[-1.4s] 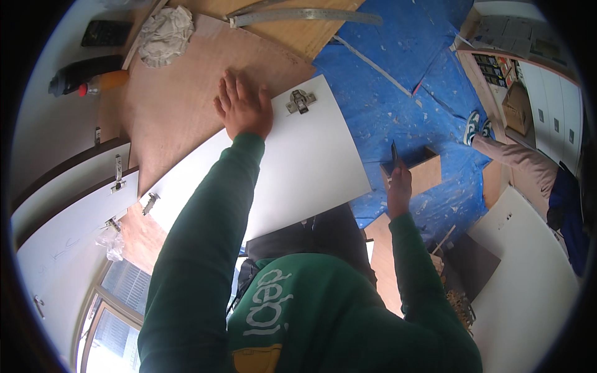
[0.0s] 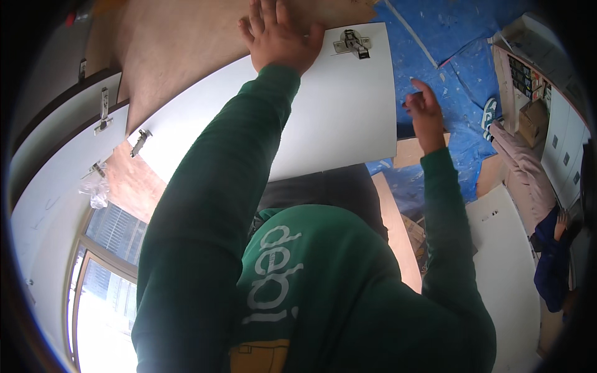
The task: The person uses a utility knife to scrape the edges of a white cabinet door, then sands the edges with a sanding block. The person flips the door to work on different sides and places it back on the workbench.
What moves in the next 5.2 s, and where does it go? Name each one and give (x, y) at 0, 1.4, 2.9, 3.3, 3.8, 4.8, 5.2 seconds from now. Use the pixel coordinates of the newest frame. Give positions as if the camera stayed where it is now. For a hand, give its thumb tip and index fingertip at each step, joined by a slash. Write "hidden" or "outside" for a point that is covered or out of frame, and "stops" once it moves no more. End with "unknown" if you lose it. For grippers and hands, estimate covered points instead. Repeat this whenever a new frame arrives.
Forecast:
white cabinet door with two hinges: (285, 117) (258, 122) (231, 97) (224, 95) (213, 107) (230, 90) (230, 90)
dark gray sandpaper piece: hidden hidden outside (167, 15) (167, 15) outside outside
left hand: (315, 26)/outside (190, 113)/(161, 111) (167, 164)/(172, 166) (174, 166)/(176, 169) (184, 158)/(172, 171) (166, 42)/(144, 53) (168, 40)/(146, 50)
right hand: (405, 88)/(409, 77) (380, 109)/(399, 87) outside outside (345, 18)/outside outside outside

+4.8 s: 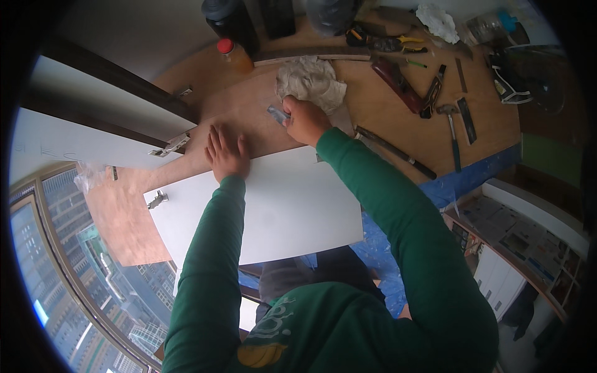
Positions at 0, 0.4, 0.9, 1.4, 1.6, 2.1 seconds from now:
dark gray sandpaper piece: (279, 115) (359, 101) hidden hidden hidden (347, 98)
black smartphone: (278, 17) (278, 17) (278, 17) (277, 11) (278, 9) (284, 54)
right hand: (288, 120)/(290, 110) (364, 101)/(370, 102) (315, 56)/(319, 51) (267, 28)/(295, 17) (265, 27)/(292, 16) (268, 68)/(299, 62)

